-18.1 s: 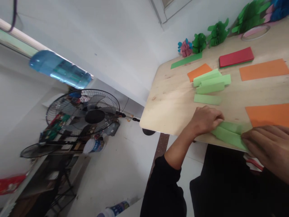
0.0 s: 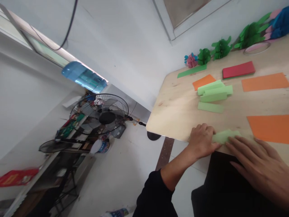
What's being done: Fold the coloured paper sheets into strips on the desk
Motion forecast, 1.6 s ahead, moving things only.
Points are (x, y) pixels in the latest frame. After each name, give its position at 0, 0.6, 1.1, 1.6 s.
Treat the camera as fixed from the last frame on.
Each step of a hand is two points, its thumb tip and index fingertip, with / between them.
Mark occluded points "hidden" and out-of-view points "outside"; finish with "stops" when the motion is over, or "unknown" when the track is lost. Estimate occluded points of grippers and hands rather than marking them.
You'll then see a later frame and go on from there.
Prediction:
left hand: (223, 145)/(215, 136) (222, 145)/(217, 138) (222, 146)/(220, 136) (220, 155)/(225, 140)
right hand: (233, 166)/(228, 144) (238, 168)/(232, 148) (236, 168)/(229, 149) (239, 169)/(229, 151)

